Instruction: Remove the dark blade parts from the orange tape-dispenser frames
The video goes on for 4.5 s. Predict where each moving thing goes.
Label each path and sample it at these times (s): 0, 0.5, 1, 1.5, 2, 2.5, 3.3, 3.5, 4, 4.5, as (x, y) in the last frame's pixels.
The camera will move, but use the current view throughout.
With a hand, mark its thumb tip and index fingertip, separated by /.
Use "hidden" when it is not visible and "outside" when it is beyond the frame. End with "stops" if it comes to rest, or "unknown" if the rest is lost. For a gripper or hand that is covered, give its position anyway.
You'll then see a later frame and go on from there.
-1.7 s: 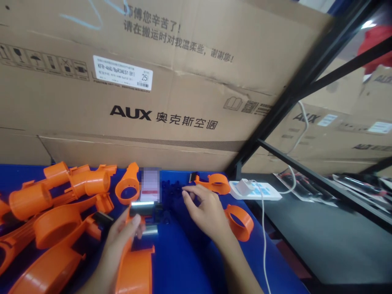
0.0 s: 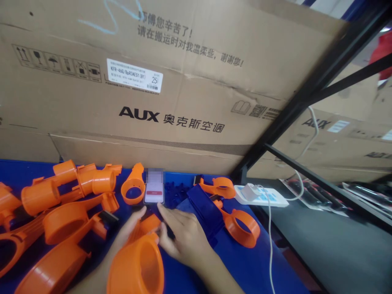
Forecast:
orange tape-dispenser frame: (138, 257) (140, 256) (148, 261) (145, 264) (137, 263) (139, 268) (127, 251) (124, 253) (129, 255) (141, 272)
black blade holder: (150, 209) (151, 210) (152, 211) (151, 210) (148, 211) (150, 211) (164, 203) (159, 213) (153, 212) hidden
silver metal blade: hidden hidden hidden hidden hidden hidden (126, 193) (122, 192) (123, 196) (155, 212)
right hand: (164, 224)/(155, 203) (164, 221)/(157, 205) (161, 223)/(158, 201) (162, 222)/(158, 201) (189, 193)/(188, 209) (190, 189)/(184, 185) (171, 206)/(167, 201) (159, 213)/(155, 206) (153, 211)/(147, 202) (158, 213)/(156, 211)

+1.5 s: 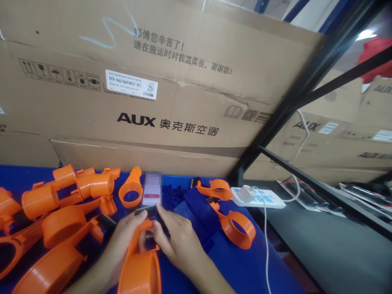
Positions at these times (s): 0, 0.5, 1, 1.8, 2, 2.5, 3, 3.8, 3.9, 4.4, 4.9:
orange tape-dispenser frame: (138, 261) (131, 260) (135, 264) (124, 250) (122, 252) (127, 253) (138, 267) (121, 255) (122, 255) (133, 232) (165, 201)
black blade holder: (148, 212) (145, 213) (147, 213) (161, 206) (155, 215) (149, 215) hidden hidden hidden hidden hidden
silver metal blade: hidden hidden hidden (123, 195) (119, 195) (120, 198) (151, 213) (150, 241) (150, 242) hidden hidden
left hand: (151, 210)/(148, 226) (143, 207)/(152, 231) (146, 206)/(153, 229) (122, 198)/(128, 194) (118, 198)/(124, 192) (125, 200)/(132, 206) (157, 220)/(157, 215) (128, 199)/(139, 209) (129, 199)/(140, 211) (112, 195)/(125, 196) (137, 205)/(142, 195)
right hand: (158, 223)/(154, 203) (184, 195)/(184, 211) (186, 191)/(180, 188) (167, 209)/(164, 203) (155, 215)/(152, 208) (149, 214)/(144, 204) (154, 214)/(152, 212) (152, 236)/(148, 238) (152, 237)/(148, 238) (150, 265)/(147, 217) (174, 214)/(173, 205)

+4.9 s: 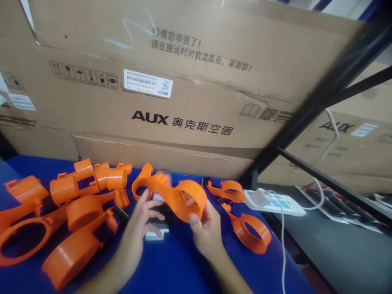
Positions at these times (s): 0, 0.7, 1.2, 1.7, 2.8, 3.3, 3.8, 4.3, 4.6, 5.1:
orange tape-dispenser frame: (179, 198) (142, 254) (66, 252) stops
orange tape-dispenser frame: (77, 249) (77, 239) (78, 226) (187, 242) (172, 251) (155, 240) (157, 242) (158, 245) (156, 244) (151, 243)
dark blue plastic plate: hidden hidden (117, 197) hidden (174, 222) (160, 218) (161, 218) (163, 218) (162, 217) (159, 217)
black blade holder: (121, 215) (130, 194) (139, 176) (204, 194) (179, 197) (161, 196) (163, 196) (164, 195) (162, 194) (159, 192)
right hand: (187, 211)/(185, 203) outside/(153, 257) (123, 269)/(119, 252) (192, 199)/(185, 195) (174, 199)/(164, 206) (167, 208)/(171, 223) (169, 207)/(171, 225) (174, 207)/(177, 225) (172, 207)/(175, 223) (165, 212)/(170, 227)

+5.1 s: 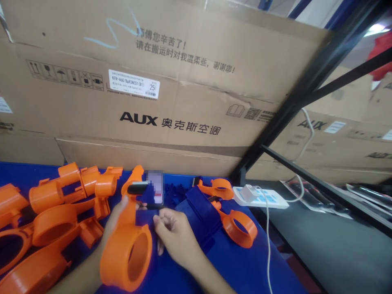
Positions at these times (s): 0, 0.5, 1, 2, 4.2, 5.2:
orange tape-dispenser frame: (137, 248) (134, 246) (130, 244) (143, 259) (145, 253) (141, 261)
dark blue plastic plate: (148, 219) (191, 202) (185, 207) (194, 212) hidden hidden
black blade holder: (148, 194) (146, 192) (143, 191) (149, 208) hidden (149, 206)
right hand: (155, 214)/(160, 229) (195, 195)/(191, 190) (190, 197)/(188, 197) (162, 219)/(156, 198) (167, 218)/(158, 207) (183, 195)/(184, 210)

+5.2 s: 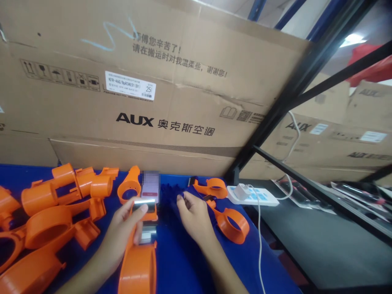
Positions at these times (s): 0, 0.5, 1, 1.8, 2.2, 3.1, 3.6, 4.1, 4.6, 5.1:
orange tape-dispenser frame: (137, 260) (138, 257) (136, 250) (126, 249) (117, 245) (135, 263) (113, 250) (111, 249) (112, 247) (115, 245)
black blade holder: (145, 206) (146, 204) (145, 198) (161, 198) (150, 210) hidden hidden hidden hidden hidden
silver metal blade: hidden hidden hidden (133, 193) (126, 189) (149, 207) (174, 191) (145, 235) (144, 230) (144, 230)
left hand: (146, 204)/(149, 208) (147, 202)/(149, 208) (141, 196)/(141, 205) (135, 192)/(143, 203) (122, 186)/(133, 193) (149, 205)/(150, 217) (119, 193)/(131, 194) (107, 189)/(122, 193) (111, 189)/(126, 192) (117, 189)/(129, 191)
right hand: (179, 194)/(180, 209) (180, 192)/(175, 194) (161, 207)/(158, 191) (168, 202)/(163, 194) (154, 211)/(150, 205) (158, 209)/(154, 204) (178, 196)/(176, 199) (151, 234)/(151, 238) (165, 203)/(160, 196) (153, 173)/(151, 169)

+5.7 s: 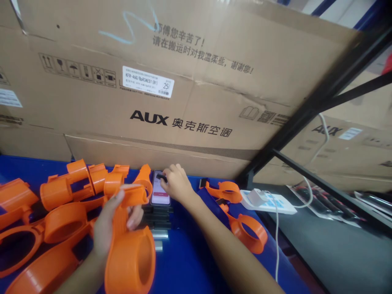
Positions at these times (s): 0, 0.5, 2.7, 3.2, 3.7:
orange tape-dispenser frame: (130, 247) (128, 248) (149, 256) (109, 260) (91, 249)
orange tape-dispenser frames with blades: hidden hidden outside (3, 220) (50, 190)
left hand: (126, 189)/(140, 192) (120, 188)/(139, 195) outside unknown
right hand: (162, 180)/(163, 178) (145, 210)/(146, 207) (150, 255)/(152, 223) (101, 282)/(116, 231) (97, 248)/(112, 217)

